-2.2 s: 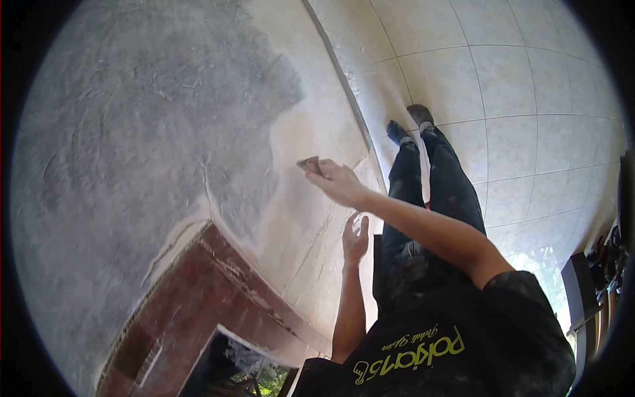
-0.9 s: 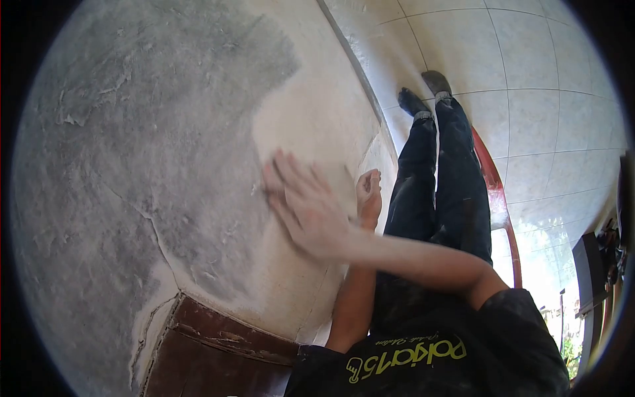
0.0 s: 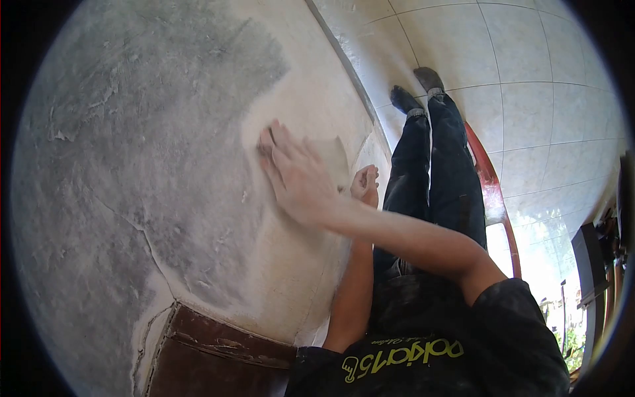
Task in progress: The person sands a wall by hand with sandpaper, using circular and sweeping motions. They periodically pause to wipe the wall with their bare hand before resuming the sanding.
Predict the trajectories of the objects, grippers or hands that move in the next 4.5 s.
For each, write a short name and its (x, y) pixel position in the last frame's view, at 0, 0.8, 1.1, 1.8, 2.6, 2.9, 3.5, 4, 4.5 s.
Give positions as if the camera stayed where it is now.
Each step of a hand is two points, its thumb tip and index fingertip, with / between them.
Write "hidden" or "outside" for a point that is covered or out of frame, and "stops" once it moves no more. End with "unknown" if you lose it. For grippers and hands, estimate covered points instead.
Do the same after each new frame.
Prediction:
sheet of sandpaper: (316, 161) (321, 202) (307, 171) (307, 202) (309, 208) (314, 182) (309, 175) (316, 160) (319, 203)
left hand: (370, 168)/(372, 167) (371, 175)/(372, 173) (370, 174)/(372, 173) (370, 174)/(371, 172) (373, 172)/(374, 170) (384, 167)/(386, 166) (381, 169)/(383, 167) stops
right hand: (268, 165)/(269, 131) (296, 236)/(286, 205) (299, 180)/(297, 160) (280, 222)/(274, 192) (279, 226)/(272, 191) (272, 198)/(270, 162) (272, 180)/(269, 149) (263, 163)/(263, 126) (282, 214)/(275, 181)

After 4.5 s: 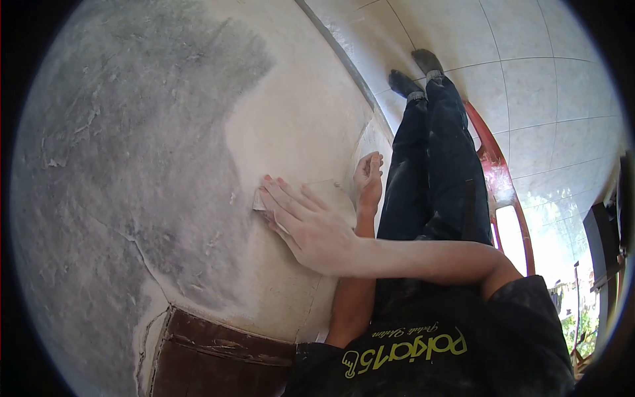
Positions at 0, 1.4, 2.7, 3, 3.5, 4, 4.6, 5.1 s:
sheet of sandpaper: (310, 198) (301, 148) (343, 115) (354, 118) (391, 150) (355, 139) (307, 144) (274, 131)
left hand: (376, 155)/(378, 153) (371, 155)/(373, 154) (343, 152)/(353, 137) (336, 145)/(333, 136) (363, 149)/(347, 124) (341, 147)/(327, 129) (348, 167)/(344, 154) (348, 162)/(354, 153)
right hand: (271, 213)/(263, 180) (251, 162)/(249, 128) (357, 95)/(342, 95) (384, 98)/(366, 90) (412, 86)/(399, 149) (355, 138)/(343, 144) (294, 173)/(256, 146) (231, 158)/(224, 127)

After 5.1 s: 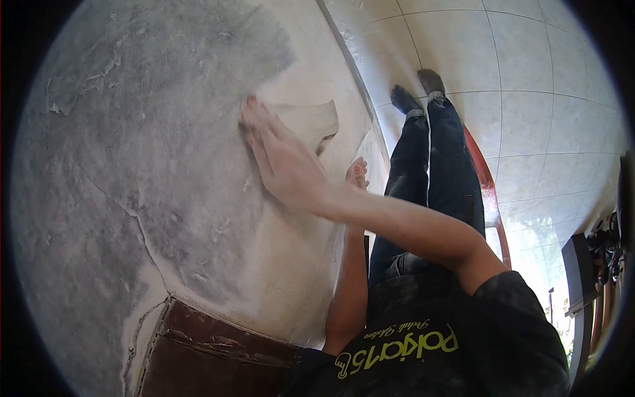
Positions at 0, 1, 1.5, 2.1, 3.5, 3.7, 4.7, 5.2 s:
sheet of sandpaper: (300, 124) (311, 136) (312, 131) (312, 123) (313, 136) (323, 176) (311, 122) (323, 170)
left hand: (353, 167)/(358, 160) (364, 168)/(368, 165) (369, 170)/(367, 165) (371, 169)/(372, 166) stops
right hand: (251, 144)/(248, 110) (263, 164)/(255, 126) (260, 152)/(255, 113) (257, 140)/(256, 107) (254, 153)/(257, 114) (262, 202)/(260, 162) (252, 140)/(257, 106) (264, 182)/(262, 144)

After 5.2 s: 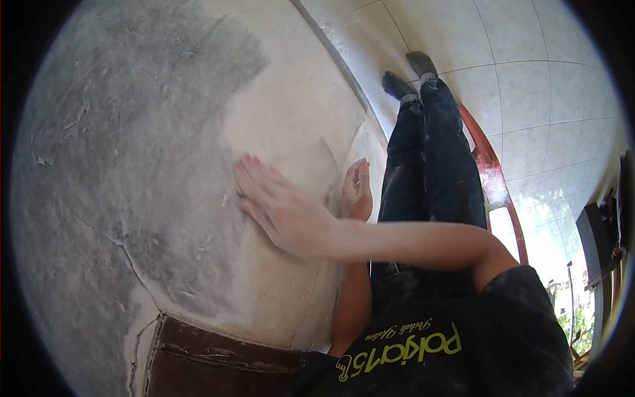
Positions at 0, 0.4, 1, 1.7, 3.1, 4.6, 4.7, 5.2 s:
sheet of sandpaper: (301, 174) (300, 168) (291, 120) (298, 119) (304, 147) (297, 135) (290, 115) (295, 116)
left hand: (363, 166)/(365, 162) (366, 166)/(366, 160) (378, 174)/(373, 163) (375, 168)/(374, 163) (373, 166)/(373, 161) (373, 164)/(372, 159) (374, 168)/(371, 158) (370, 170)/(371, 160)
right hand: (241, 195)/(236, 157) (240, 185)/(238, 146) (235, 139)/(237, 108) (241, 143)/(244, 111) (253, 165)/(250, 135) (240, 153)/(240, 121) (231, 130)/(234, 99) (241, 144)/(233, 115)

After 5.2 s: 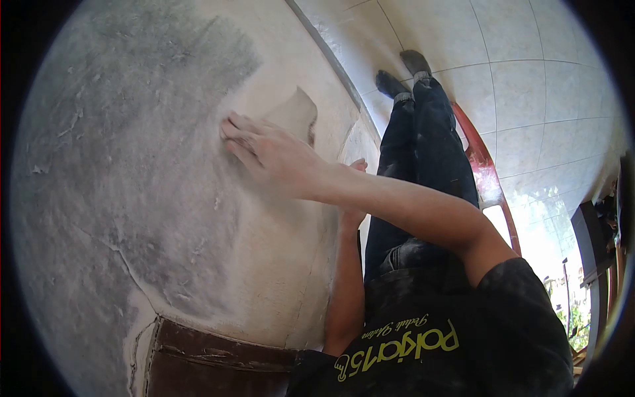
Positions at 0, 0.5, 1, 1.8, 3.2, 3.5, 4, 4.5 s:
sheet of sandpaper: (286, 119) (325, 157) (317, 136) (284, 152) (272, 132) (279, 146) (270, 144) (282, 162)
left hand: (361, 171)/(362, 160) (299, 168)/(329, 133) (372, 180)/(314, 146) (362, 168)/(350, 155) (369, 166)/(367, 160) stops
right hand: (232, 148)/(225, 119) (341, 159)/(327, 162) (311, 133)/(313, 138) (233, 172)/(226, 139) (219, 150)/(220, 118) (228, 178)/(223, 140) (216, 183)/(210, 143) (233, 203)/(221, 163)

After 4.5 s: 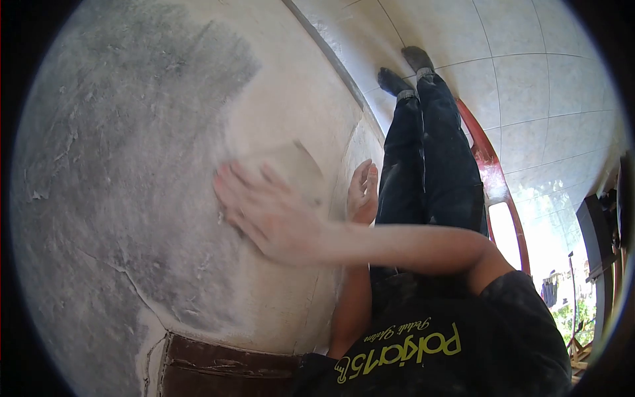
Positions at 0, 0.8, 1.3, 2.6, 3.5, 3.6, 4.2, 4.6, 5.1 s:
sheet of sandpaper: (285, 174) (278, 122) (297, 172) (282, 120) (291, 137) (286, 103) (296, 169) (283, 156) (265, 116)
right hand: (236, 218)/(222, 177) (222, 150)/(218, 115) (248, 215)/(237, 177) (229, 147)/(231, 112) (247, 164)/(241, 131) (238, 126)/(238, 95) (251, 196)/(244, 160) (233, 184)/(227, 147) (209, 139)/(212, 102)

